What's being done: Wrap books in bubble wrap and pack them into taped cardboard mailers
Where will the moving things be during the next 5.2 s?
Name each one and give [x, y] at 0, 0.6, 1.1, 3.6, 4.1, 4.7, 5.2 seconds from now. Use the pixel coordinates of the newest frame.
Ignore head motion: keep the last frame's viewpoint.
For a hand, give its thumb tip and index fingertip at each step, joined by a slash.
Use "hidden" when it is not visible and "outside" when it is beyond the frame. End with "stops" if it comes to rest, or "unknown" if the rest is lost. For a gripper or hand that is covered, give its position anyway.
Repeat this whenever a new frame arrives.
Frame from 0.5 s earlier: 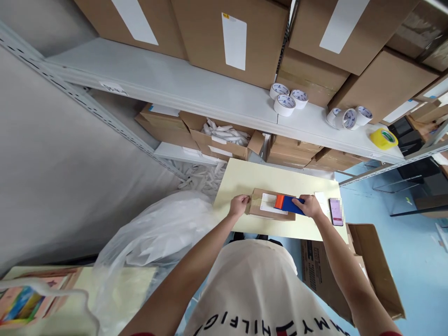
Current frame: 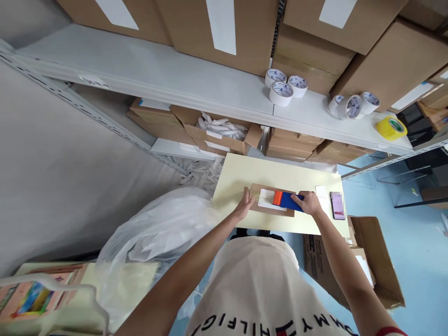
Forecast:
small cardboard mailer box: [272, 201] [271, 200] [264, 195] [260, 196] stops
blue and orange tape dispenser: [288, 200] [306, 204] [298, 199] [304, 204] [304, 204] [304, 209] [317, 214]
left hand: [261, 200]/[251, 183] [261, 211]/[265, 184] [287, 214]/[284, 187] unknown
right hand: [291, 194]/[300, 203] [308, 200]/[318, 206] [301, 197]/[307, 202] [276, 207]/[281, 197] [283, 212]/[290, 201] [304, 215]/[302, 217] [322, 220]/[313, 225]

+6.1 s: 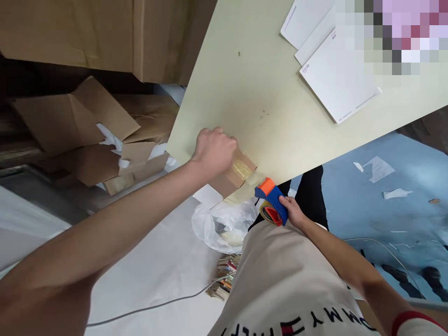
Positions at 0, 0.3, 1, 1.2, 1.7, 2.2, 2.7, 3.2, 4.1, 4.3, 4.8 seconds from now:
small cardboard mailer box: [225, 174] [225, 176] [201, 156] [199, 157] [200, 158] [197, 168] [195, 165] [211, 165] [200, 161] [189, 169] [192, 168]
blue and orange tape dispenser: [272, 201] [270, 204] [231, 125] [230, 125] [282, 180] [244, 136] [273, 183] [241, 122] [252, 139] [258, 151] [272, 179]
left hand: [235, 152]/[235, 148] [238, 190]/[249, 168] [190, 133]/[169, 100] [192, 137]/[168, 100] [195, 139]/[175, 105] [208, 167]/[178, 134] [211, 166]/[189, 133] [208, 162]/[174, 124] [190, 165]/[165, 150] [202, 169]/[170, 146] [210, 163]/[173, 139]
right hand: [279, 197]/[275, 207] [278, 199]/[277, 211] [220, 97]/[230, 107] [219, 118]/[230, 108] [293, 187]/[271, 163] [248, 144]/[235, 123] [281, 196]/[268, 165] [234, 128]/[227, 109] [262, 158]/[250, 133] unknown

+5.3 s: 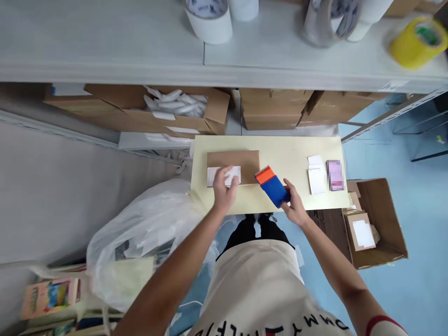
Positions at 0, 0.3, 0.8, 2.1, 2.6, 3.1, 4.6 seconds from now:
small cardboard mailer box: [233, 168] [233, 168] [233, 168] [233, 168] [248, 184] [254, 188] [250, 181]
blue and orange tape dispenser: [267, 193] [261, 180] [247, 153] [288, 29] stops
left hand: [241, 176]/[236, 166] [259, 202]/[255, 189] [236, 162]/[228, 152] unknown

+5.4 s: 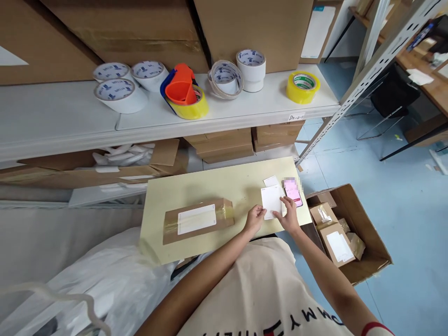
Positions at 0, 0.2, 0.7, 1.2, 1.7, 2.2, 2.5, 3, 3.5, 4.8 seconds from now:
white shipping label: [272, 202] [269, 204] [251, 196] [245, 199] [248, 205] [237, 202] [240, 211] [203, 218] [171, 247] [176, 247]
left hand: [269, 208]/[265, 211] [265, 205]/[258, 198] [247, 191]/[244, 181] [261, 200]/[260, 208] [261, 197]/[261, 203] [240, 187]/[237, 192] [228, 197]/[229, 202] [176, 253]/[186, 243] [133, 287]/[159, 270] [149, 272]/[154, 276]
right hand: [275, 210]/[280, 199] [275, 204]/[276, 203] [263, 199]/[265, 202] [261, 204]/[261, 208] [266, 208]/[264, 201] [274, 213]/[276, 203] [239, 217]/[248, 196] [198, 240]/[216, 217] [167, 272]/[162, 266] [163, 271]/[178, 269]

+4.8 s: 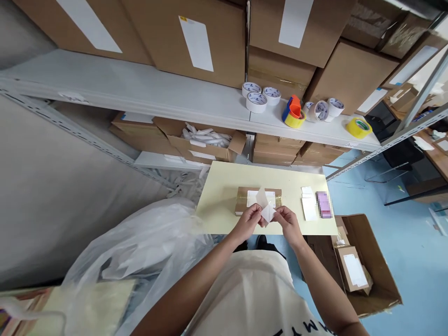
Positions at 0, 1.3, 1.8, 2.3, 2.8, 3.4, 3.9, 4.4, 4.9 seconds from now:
white shipping label: [266, 205] [281, 196] [261, 201] [248, 192] [260, 208] [260, 202] stops
white label backing paper: [266, 214] [208, 185] hidden hidden hidden hidden hidden hidden hidden
left hand: [265, 210]/[259, 217] [205, 190]/[201, 195] [198, 146]/[200, 142] [236, 208]/[238, 208] [244, 201]/[239, 210] [247, 199]/[246, 206] [247, 201]/[246, 208] [242, 200]/[240, 205] [259, 222]/[261, 202]
right hand: [274, 212]/[275, 217] [286, 195]/[286, 199] [264, 202]/[265, 206] [244, 199]/[245, 203] [272, 208]/[271, 206] [271, 199]/[270, 200] [269, 200]/[269, 202] [275, 205]/[272, 205] [259, 219]/[261, 201]

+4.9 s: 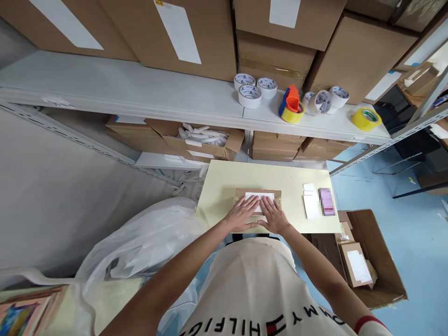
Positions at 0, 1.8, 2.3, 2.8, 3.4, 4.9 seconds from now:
small cardboard mailer box: [258, 203] [259, 211] [297, 228] [372, 255] [389, 235] hidden
white shipping label: [260, 202] [259, 211] [297, 230] [371, 257] [389, 234] hidden
left hand: [258, 222]/[260, 201] [246, 209]/[239, 202] [289, 220]/[284, 205] [376, 243]/[369, 229] [355, 232]/[352, 230] outside
right hand: [258, 219]/[260, 200] [284, 217]/[279, 212] [326, 250]/[325, 242] [398, 283]/[410, 286] [377, 261]/[380, 259] [181, 308]/[184, 291]

